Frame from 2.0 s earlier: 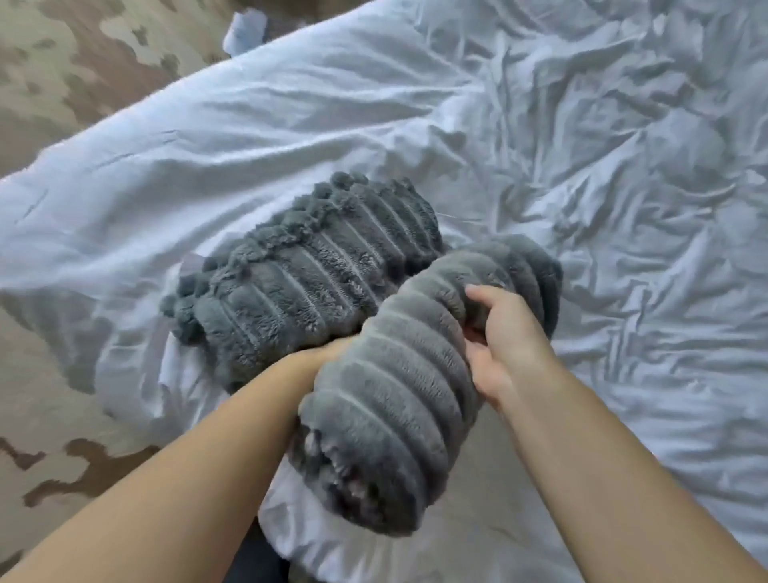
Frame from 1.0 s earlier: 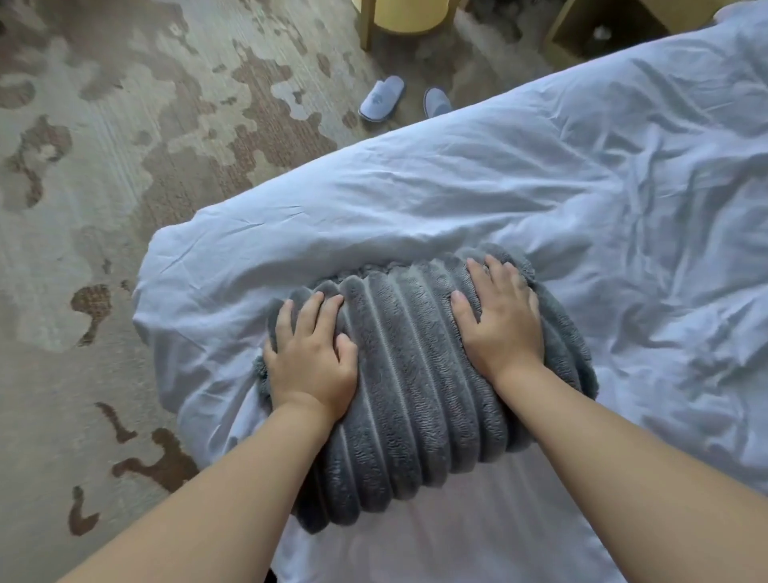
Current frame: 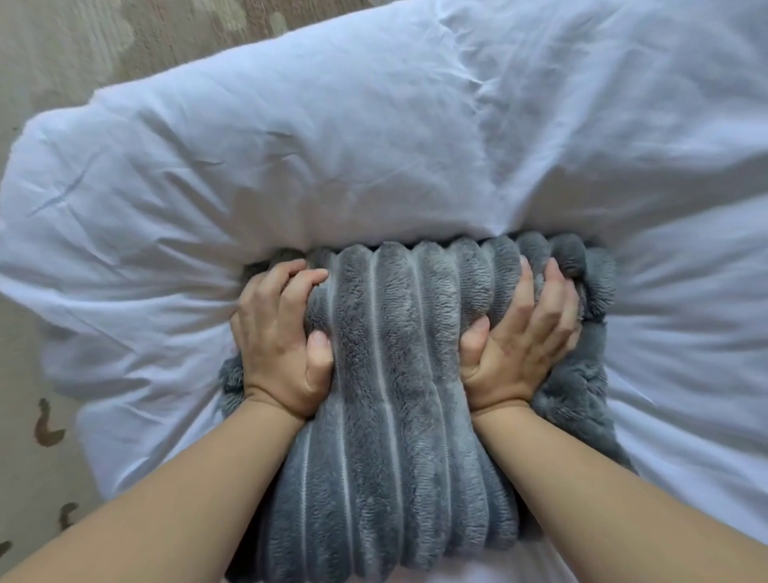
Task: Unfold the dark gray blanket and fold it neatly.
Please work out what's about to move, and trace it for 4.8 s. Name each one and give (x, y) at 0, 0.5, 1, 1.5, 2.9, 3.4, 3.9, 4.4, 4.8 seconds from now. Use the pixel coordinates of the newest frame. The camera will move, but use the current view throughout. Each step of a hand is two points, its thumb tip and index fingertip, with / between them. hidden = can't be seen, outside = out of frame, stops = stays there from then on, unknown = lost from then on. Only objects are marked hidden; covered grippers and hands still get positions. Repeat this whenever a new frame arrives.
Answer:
dark gray ribbed blanket: (408, 403) (399, 411) (450, 469) (434, 478) (433, 405) (431, 398) (434, 415) (474, 514) (450, 471)
left hand: (326, 314)/(321, 268) (320, 320)/(316, 267) (436, 377)/(373, 254) (384, 415)/(366, 313) (405, 354)/(380, 293) (406, 350)/(381, 288) (407, 359)/(383, 291) (336, 538)/(213, 378) (291, 513)/(255, 385)
right hand: (484, 307)/(529, 261) (491, 310)/(537, 260) (512, 294)/(574, 224) (560, 354)/(572, 263) (527, 323)/(549, 265) (530, 321)/(556, 261) (536, 321)/(558, 263) (654, 387)/(694, 278) (642, 384)/(583, 398)

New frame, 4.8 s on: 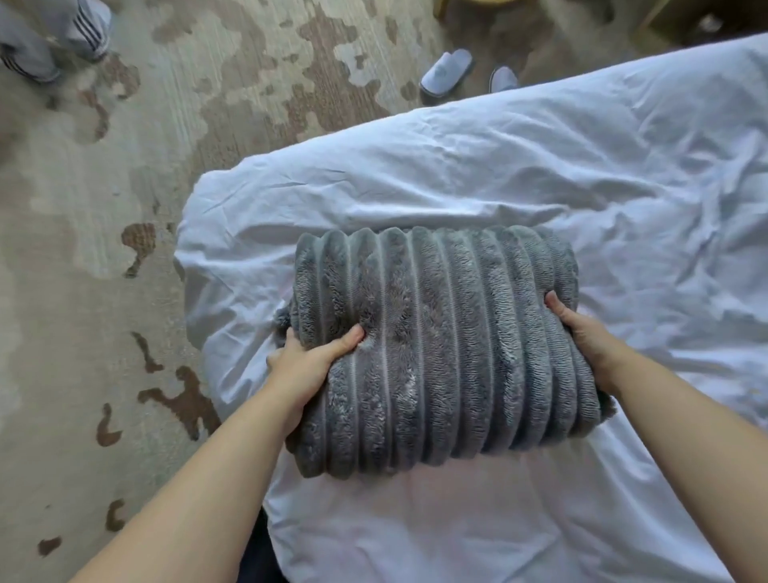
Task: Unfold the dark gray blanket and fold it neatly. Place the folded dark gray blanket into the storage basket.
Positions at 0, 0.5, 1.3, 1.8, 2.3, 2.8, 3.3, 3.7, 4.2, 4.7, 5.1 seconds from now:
dark gray ribbed blanket: (439, 346) (427, 359) (72, 481) outside outside outside outside outside outside outside outside
left hand: (364, 327)/(326, 315) (342, 328)/(335, 315) outside outside outside outside outside outside outside outside outside
right hand: (539, 296)/(514, 312) (543, 321)/(520, 330) (352, 406)/(296, 406) outside outside outside outside outside outside outside outside

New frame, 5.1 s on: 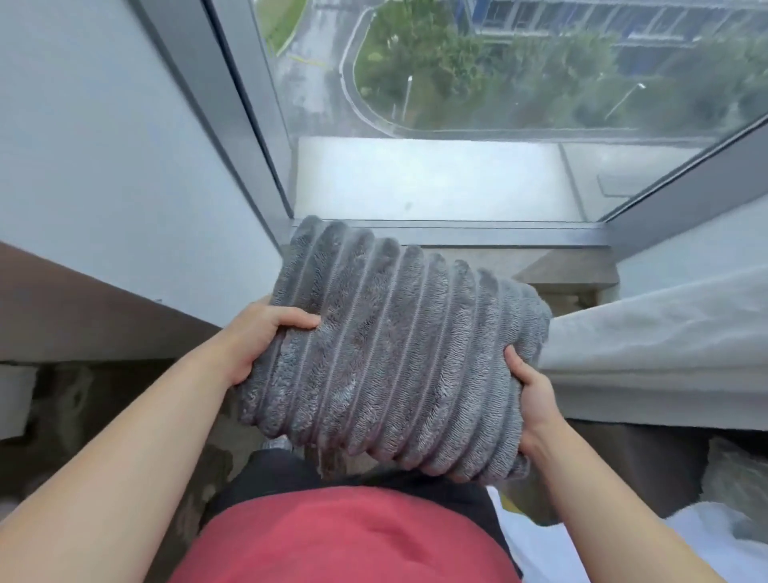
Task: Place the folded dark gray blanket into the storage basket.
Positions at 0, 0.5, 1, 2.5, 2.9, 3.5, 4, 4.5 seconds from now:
dark gray ribbed blanket: (396, 352) (372, 343) (365, 323) (363, 335) (363, 335) (363, 332) (362, 330) (366, 339)
left hand: (318, 329)/(324, 317) (325, 336)/(327, 343) (325, 323)/(331, 327) (348, 320)/(341, 304) (349, 321)/(342, 306) (347, 309)/(341, 299) (348, 343)/(344, 336) (355, 343)/(362, 343)
right hand: (497, 349)/(467, 352) (427, 338)/(416, 342) (404, 317)/(395, 319) (379, 327)/(387, 310) (379, 323)/(386, 311) (378, 317)/(386, 304) (375, 351)/(378, 343) (371, 357)/(374, 352)

